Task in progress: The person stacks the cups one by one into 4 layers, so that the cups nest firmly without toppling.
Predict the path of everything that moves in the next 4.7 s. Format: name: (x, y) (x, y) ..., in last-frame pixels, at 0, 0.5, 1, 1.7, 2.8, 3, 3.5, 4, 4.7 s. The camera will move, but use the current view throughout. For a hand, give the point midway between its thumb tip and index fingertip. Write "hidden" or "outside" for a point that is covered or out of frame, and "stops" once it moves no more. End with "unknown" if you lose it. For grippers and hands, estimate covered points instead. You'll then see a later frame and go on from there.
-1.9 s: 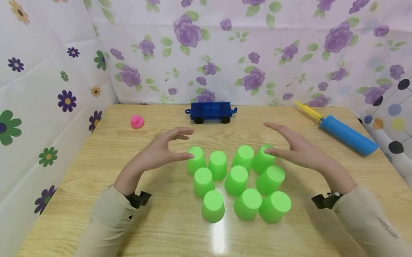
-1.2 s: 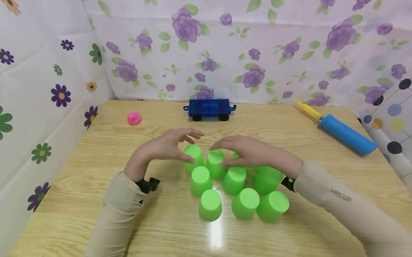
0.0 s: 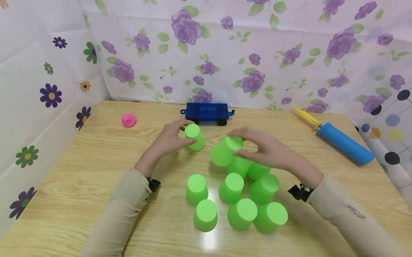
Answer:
green plastic cup: (226, 151) (237, 124) (221, 132) (216, 137) (225, 131) stops
green plastic cup: (239, 166) (239, 166) (239, 166) (239, 166) (239, 166) (239, 166) (239, 166) (240, 164) (241, 142)
green plastic cup: (259, 171) (259, 171) (259, 171) (259, 171) (259, 171) (259, 171) (259, 171) (266, 165) (266, 165)
left hand: (194, 132) (195, 124) (198, 128) (196, 127) (230, 145) (234, 153) (240, 151) (241, 160) (241, 138)
right hand: (228, 144) (240, 114) (220, 124) (216, 131) (250, 144) (256, 149) (258, 161) stops

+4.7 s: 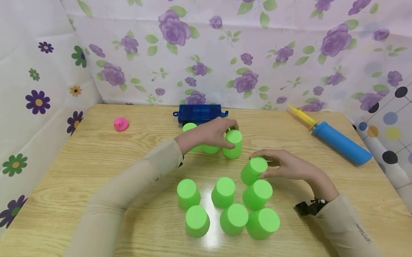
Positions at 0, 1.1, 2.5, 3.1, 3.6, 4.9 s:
green plastic cup: (254, 171) (255, 170) (249, 142) (246, 141) stops
green plastic cup: (188, 194) (188, 194) (188, 194) (188, 194) (189, 194) (185, 119)
left hand: (233, 140) (232, 136) (184, 179) (187, 186) (188, 190) (178, 112)
right hand: (252, 166) (253, 165) (248, 135) (245, 135) (247, 132) (223, 185)

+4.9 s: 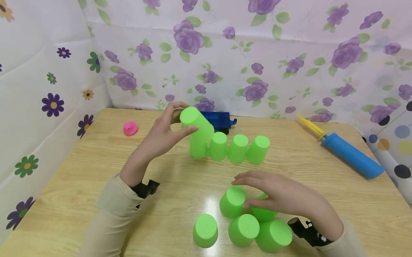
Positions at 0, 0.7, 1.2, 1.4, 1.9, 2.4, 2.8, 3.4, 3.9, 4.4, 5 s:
green plastic cup: (197, 125) (208, 124) stops
green plastic cup: (232, 201) (230, 202) (230, 202) (230, 202) (230, 201) (230, 201) (230, 201) (231, 190) (243, 145) (236, 122) (230, 124)
left hand: (191, 118) (209, 114) (209, 115) (208, 115) (209, 117) (208, 120) (194, 110) (200, 186) (199, 226) (206, 224) (211, 223)
right hand: (235, 193) (228, 196) (226, 197) (226, 197) (227, 197) (227, 197) (227, 197) (229, 186) (241, 140) (235, 114) (228, 119)

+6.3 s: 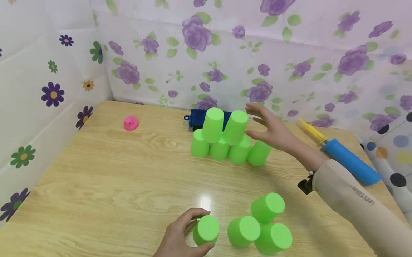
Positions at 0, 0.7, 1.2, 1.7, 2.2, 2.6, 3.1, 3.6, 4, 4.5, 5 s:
green plastic cup: (268, 208) (268, 208) (268, 208) (268, 208) (279, 211) (280, 210) (282, 210) (282, 210) (282, 210) (283, 211) (286, 216)
green plastic cup: (206, 231) (207, 192) (236, 164) (268, 121) (282, 125) (272, 128) (269, 129) (266, 132) (263, 132) stops
left hand: (211, 227) (210, 186) (237, 157) (270, 119) (283, 121) (274, 125) (270, 126) (267, 128) (264, 128) (269, 125) (268, 140)
right hand: (243, 119) (273, 169) (275, 196) (269, 196) (268, 201) (269, 201) (271, 203) stops

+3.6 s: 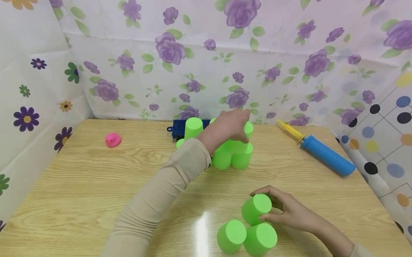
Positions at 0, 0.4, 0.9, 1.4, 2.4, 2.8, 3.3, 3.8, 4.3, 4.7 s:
green plastic cup: (256, 209) (256, 209) (257, 209) (259, 211) (261, 151) (249, 122) (231, 107) stops
left hand: (244, 132) (241, 132) (245, 129) (241, 144) (239, 224) (241, 231) (237, 236) (235, 240) stops
right hand: (254, 203) (254, 203) (254, 204) (255, 205) (258, 147) (247, 117) (228, 99) (224, 102) (226, 100) (227, 98)

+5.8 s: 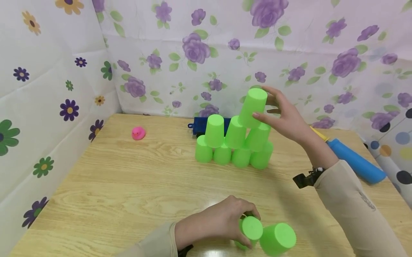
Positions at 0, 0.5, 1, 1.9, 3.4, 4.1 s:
green plastic cup: (250, 231) (250, 231) (238, 204) (215, 103) (228, 106) (229, 106)
green plastic cup: (278, 238) (278, 238) (278, 238) (278, 238) (269, 233) (269, 232)
left hand: (251, 233) (251, 233) (241, 202) (211, 100) (226, 98) (225, 100)
right hand: (255, 101) (282, 117) (291, 164) (276, 223) (269, 229) (269, 228)

